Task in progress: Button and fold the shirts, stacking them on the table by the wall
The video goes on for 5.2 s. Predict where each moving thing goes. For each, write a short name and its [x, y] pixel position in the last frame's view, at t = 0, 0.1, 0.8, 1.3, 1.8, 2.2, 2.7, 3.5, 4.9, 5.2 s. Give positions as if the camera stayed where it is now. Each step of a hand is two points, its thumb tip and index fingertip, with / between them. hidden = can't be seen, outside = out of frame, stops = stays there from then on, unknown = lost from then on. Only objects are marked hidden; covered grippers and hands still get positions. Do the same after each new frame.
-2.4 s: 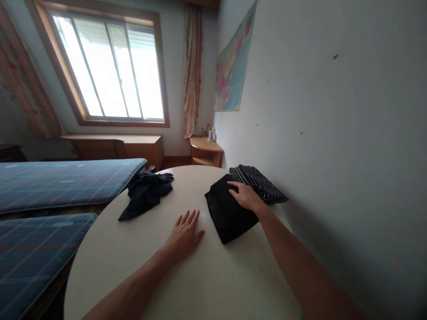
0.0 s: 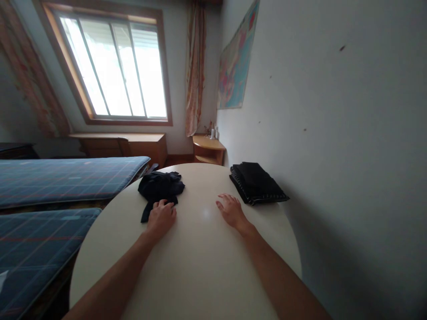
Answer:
navy short-sleeved shirt: [161, 188] [168, 191] [189, 219] [185, 217] [186, 215] [192, 215] [194, 224] [196, 226] [198, 220] [200, 216]
left hand: [174, 209]/[173, 206] [185, 213]/[185, 214] [185, 211]/[186, 199] [163, 200]/[159, 190] [160, 198]/[162, 186] [163, 204]/[156, 195] [167, 205]/[165, 200] [187, 209]/[189, 202] [167, 208]/[170, 199] [166, 211]/[159, 197]
right hand: [217, 201]/[217, 196] [217, 201]/[216, 196] [208, 219]/[205, 217] [216, 211]/[217, 209] [227, 202]/[219, 196] [234, 192]/[230, 194] [213, 216]/[221, 223] [202, 217]/[201, 206] [211, 218]/[209, 205] [218, 211]/[224, 196]

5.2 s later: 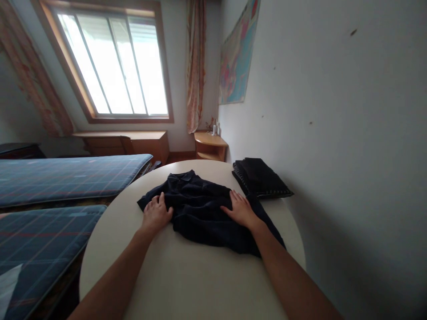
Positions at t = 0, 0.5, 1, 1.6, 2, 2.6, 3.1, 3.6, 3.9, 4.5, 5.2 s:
navy short-sleeved shirt: [204, 212] [205, 209] [207, 209] [205, 216] [201, 217] [200, 218] [198, 218] [198, 218] [202, 215] [206, 213] [202, 210]
left hand: [170, 207]/[163, 193] [162, 203]/[152, 192] [168, 213]/[171, 206] [182, 206]/[180, 199] [162, 198]/[158, 203] [183, 207]/[175, 217] [175, 212]/[174, 203] [176, 212]/[175, 202] [177, 214]/[178, 202] [175, 212]/[180, 213] [180, 211]/[174, 204]
right hand: [221, 206]/[227, 192] [224, 205]/[226, 203] [223, 204]/[224, 201] [220, 206]/[223, 201] [223, 203]/[227, 199] [230, 198]/[228, 196] [230, 204]/[234, 204] [238, 196]/[237, 196] [243, 188]/[243, 187] [239, 196]/[238, 189] [218, 207]/[220, 197]

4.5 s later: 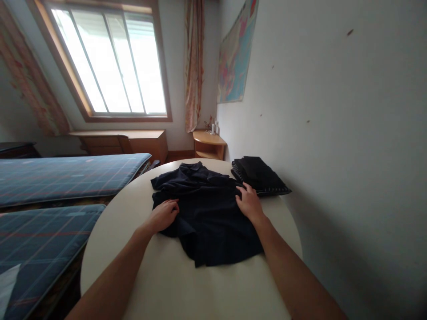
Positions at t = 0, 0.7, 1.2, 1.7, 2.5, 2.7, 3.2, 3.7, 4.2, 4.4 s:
left hand: [175, 211]/[179, 212] [179, 209]/[173, 203] [185, 214]/[186, 205] [183, 205]/[186, 205] [164, 201]/[159, 195] [166, 196]/[161, 188] [157, 192]/[153, 183] [148, 188]/[147, 183] [191, 228]/[194, 213] [194, 241]/[198, 217]
right hand: [238, 195]/[236, 187] [217, 205]/[219, 195] [209, 211]/[209, 206] [194, 222]/[192, 222] [215, 206]/[211, 204] [216, 205]/[212, 204] [209, 211]/[205, 208] [197, 234]/[190, 222] [209, 229]/[202, 229] [206, 233]/[204, 230]

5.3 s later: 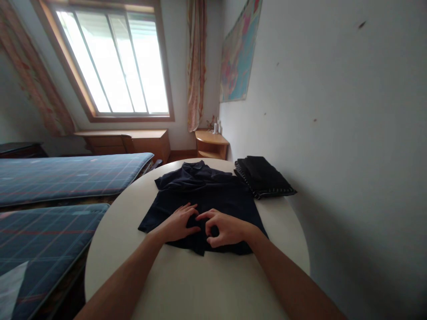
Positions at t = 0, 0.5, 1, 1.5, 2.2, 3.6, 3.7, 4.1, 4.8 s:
navy short-sleeved shirt: [204, 206] [204, 206] [204, 206] [204, 206] [203, 209] [198, 198] [198, 195] [198, 184] [197, 195]
left hand: [197, 231]/[199, 217] [196, 227]/[195, 226] [197, 216]/[198, 213] [196, 223]/[198, 211] [198, 225]/[198, 211] [189, 195]/[189, 186] [189, 193]/[189, 184] unknown
right hand: [209, 244]/[210, 242] [198, 261]/[203, 250] [210, 238]/[211, 235] [210, 249]/[206, 243] [213, 219]/[210, 216] [203, 201]/[205, 191] [203, 198]/[205, 189] [203, 187]/[205, 180] [204, 198]/[205, 188]

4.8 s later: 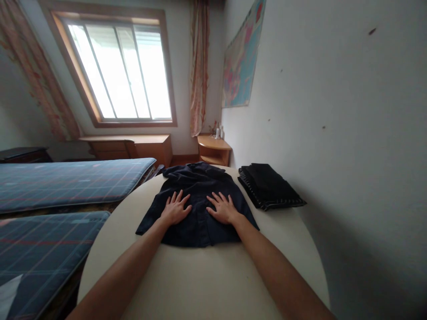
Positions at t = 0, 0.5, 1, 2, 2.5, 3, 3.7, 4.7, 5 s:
navy short-sleeved shirt: [199, 205] [197, 223] [195, 225] [184, 245] [185, 248] [186, 250] [187, 251] [188, 236] [188, 237]
left hand: [191, 206]/[189, 195] [179, 215]/[176, 205] [146, 212]/[145, 206] [127, 227]/[128, 219] [191, 216]/[190, 202] [193, 215]/[193, 202] [190, 212]/[185, 199] [184, 207]/[181, 196] [186, 209]/[181, 197]
right hand: [207, 208]/[208, 197] [208, 230]/[207, 214] [226, 215]/[228, 205] [228, 215]/[233, 219] [220, 220]/[221, 214] [219, 208]/[214, 203] [227, 206]/[226, 196] [212, 183]/[218, 180] [210, 183]/[213, 181]

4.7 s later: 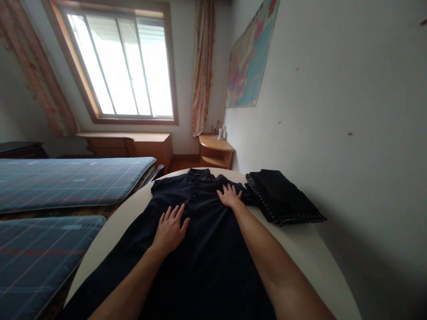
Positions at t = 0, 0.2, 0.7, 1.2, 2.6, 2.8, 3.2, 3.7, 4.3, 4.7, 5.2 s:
navy short-sleeved shirt: [191, 252] [191, 253] [191, 264] [190, 259] [192, 267] [192, 268] [192, 265] [192, 266] [199, 265] stops
left hand: [187, 219]/[184, 205] [189, 220]/[184, 206] [189, 222]/[181, 221] [170, 210]/[163, 201] [199, 219]/[195, 208] [198, 219]/[195, 208] [198, 220]/[195, 208] [199, 220]/[195, 208] [193, 212]/[188, 201] [148, 210]/[151, 200] unknown
right hand: [218, 189]/[223, 186] [216, 190]/[218, 188] [212, 214]/[213, 203] [224, 200]/[225, 195] [236, 203]/[232, 191] [226, 213]/[222, 199] [218, 219]/[219, 217] [212, 222]/[212, 206] [219, 219]/[219, 205] [232, 218]/[229, 205] [229, 215]/[229, 205]

